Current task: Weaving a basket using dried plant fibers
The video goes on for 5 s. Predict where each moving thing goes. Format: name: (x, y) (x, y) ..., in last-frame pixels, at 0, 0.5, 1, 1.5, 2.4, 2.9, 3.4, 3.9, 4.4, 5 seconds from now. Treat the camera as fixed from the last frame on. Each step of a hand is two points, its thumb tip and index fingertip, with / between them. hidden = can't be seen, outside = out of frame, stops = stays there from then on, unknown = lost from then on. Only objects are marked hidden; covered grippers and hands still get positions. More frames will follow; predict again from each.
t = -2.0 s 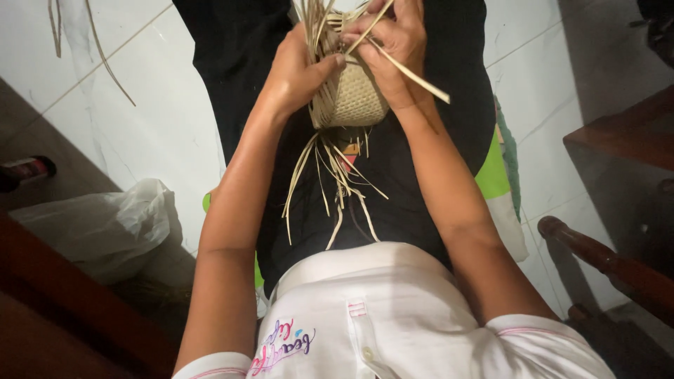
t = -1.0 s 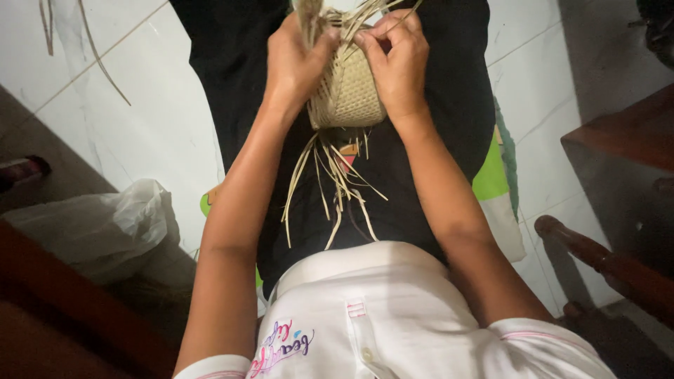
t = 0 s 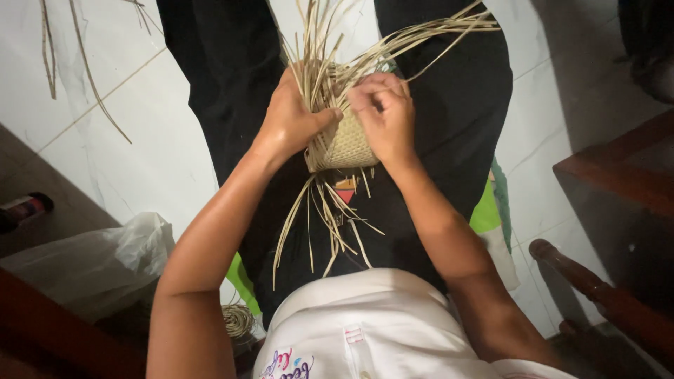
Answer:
left hand: (336, 110)/(326, 73) (338, 111)/(329, 68) (338, 107)/(331, 78) (333, 105)/(333, 86) (340, 102)/(339, 78) (339, 101)/(332, 75) (334, 98)/(332, 83) (334, 95)/(328, 79) (340, 96)/(334, 83) (331, 93)/(327, 89)
right hand: (349, 94)/(353, 94) (351, 101)/(357, 100) (333, 86)/(342, 87) (353, 94)/(363, 96) (357, 92)/(356, 89) (334, 71)/(346, 69) (360, 80)/(363, 78) (347, 79)/(350, 73) (356, 83)/(364, 78) (347, 81)/(353, 65)

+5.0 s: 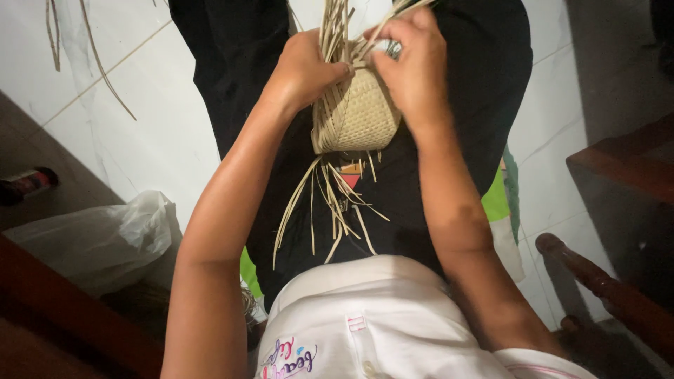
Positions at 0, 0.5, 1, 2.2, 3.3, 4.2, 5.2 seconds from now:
left hand: (342, 68)/(338, 63) (344, 67)/(338, 55) (346, 61)/(338, 47) (345, 61)/(334, 57) (346, 60)/(340, 52) (284, 8)/(267, 10) (329, 168)/(303, 111)
right hand: (360, 54)/(367, 35) (366, 55)/(373, 61) (355, 38)/(353, 34) (362, 43)/(366, 57) (352, 41)/(354, 35) (373, 48)/(380, 52) (370, 47)/(383, 60)

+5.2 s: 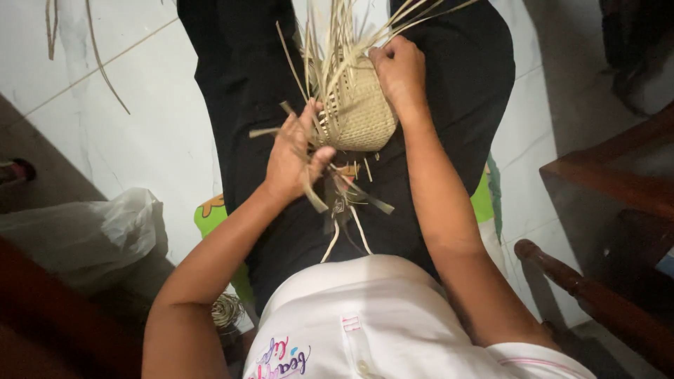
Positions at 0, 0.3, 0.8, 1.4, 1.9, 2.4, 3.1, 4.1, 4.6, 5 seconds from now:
partly woven straw basket: (354, 101) (358, 102) (359, 99) (363, 102) (363, 106) (363, 110) (363, 114) (348, 122) (353, 117) (352, 118)
left hand: (337, 154)/(313, 101) (339, 144)/(314, 91) (354, 109)/(314, 58) (365, 63)/(332, 61) (368, 58)/(344, 66) (371, 63)/(351, 66) (379, 121)/(347, 67) (326, 68)/(373, 14) (313, 118)/(311, 123) (296, 148)/(297, 114)
right hand: (373, 50)/(384, 63) (376, 49)/(385, 62) (377, 46)/(385, 60) (382, 47)/(387, 59) (391, 88)/(403, 68) (395, 105)/(406, 88) (420, 104)/(412, 92) (414, 108)/(418, 80) (414, 96)/(412, 81) (357, 45)/(355, 60)

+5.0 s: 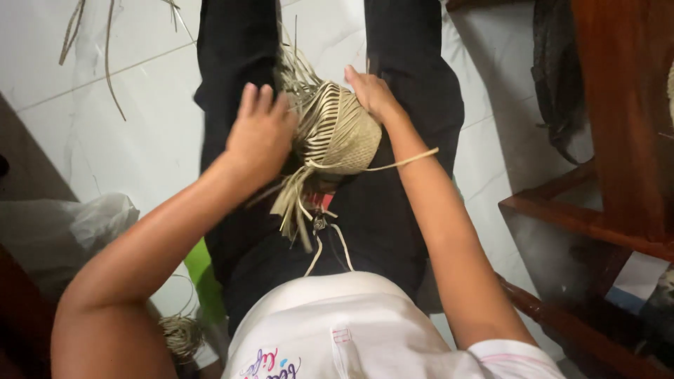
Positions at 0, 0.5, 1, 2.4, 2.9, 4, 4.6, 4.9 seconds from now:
partly woven straw basket: (339, 130) (332, 126) (338, 117) (342, 127) (330, 120) (332, 116) stops
left hand: (289, 145)/(292, 115) (257, 114)/(266, 110) (306, 61)/(328, 52) (312, 85)/(320, 82) (254, 157)/(255, 113) (321, 149)/(319, 143) (303, 146)/(317, 144) (311, 144)/(319, 148)
right hand: (347, 66)/(343, 82) (339, 61)/(346, 85) (373, 36)/(385, 31) (368, 141)/(366, 154) (372, 126)/(370, 112) (331, 142)/(335, 142) (326, 137)/(328, 132) (334, 141)/(336, 139)

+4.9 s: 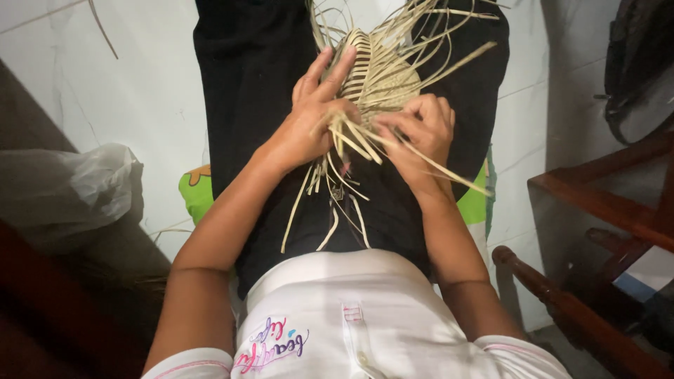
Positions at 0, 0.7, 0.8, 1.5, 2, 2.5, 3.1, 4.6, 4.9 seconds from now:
partly woven straw basket: (374, 82) (384, 82) (385, 82) (387, 84) (389, 84) (388, 86) (385, 84) (389, 91) (388, 92)
left hand: (345, 117)/(354, 125) (354, 119)/(350, 112) (354, 121)/(354, 109) (361, 115)/(363, 100) (363, 118)/(372, 106) (364, 123)/(364, 114) (352, 119)/(361, 89) (354, 110)/(370, 98) (357, 110)/(361, 83)
right hand: (375, 119)/(379, 119) (377, 124)/(386, 108) (379, 118)/(392, 118) (374, 110)/(385, 108) (380, 114)/(381, 111) (381, 115)/(386, 111) (377, 102)/(383, 103) (382, 86)/(391, 88) (378, 96)/(395, 103)

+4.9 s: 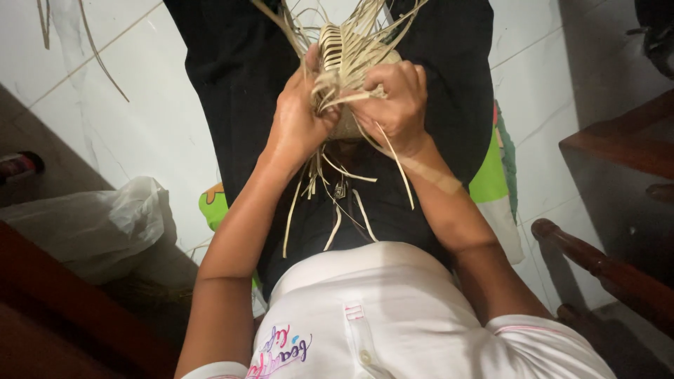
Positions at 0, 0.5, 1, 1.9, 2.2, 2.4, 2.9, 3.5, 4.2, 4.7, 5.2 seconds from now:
left hand: (330, 107)/(326, 79) (332, 102)/(332, 82) (328, 96)/(339, 97) (334, 97)/(334, 73) (334, 95)/(328, 45) (336, 95)/(332, 51) (337, 88)/(339, 82) (334, 92)/(335, 78) (333, 87)/(338, 65) (339, 80)/(327, 51) (339, 78)/(339, 63)
right hand: (336, 90)/(357, 94) (367, 78)/(375, 76) (352, 98)/(353, 90) (374, 66)/(383, 63) (368, 70)/(374, 68) (357, 78)/(362, 75) (351, 68)/(359, 62) (366, 69)/(370, 62) (353, 75)/(358, 72) (336, 62)/(339, 56) (364, 54)/(368, 56)

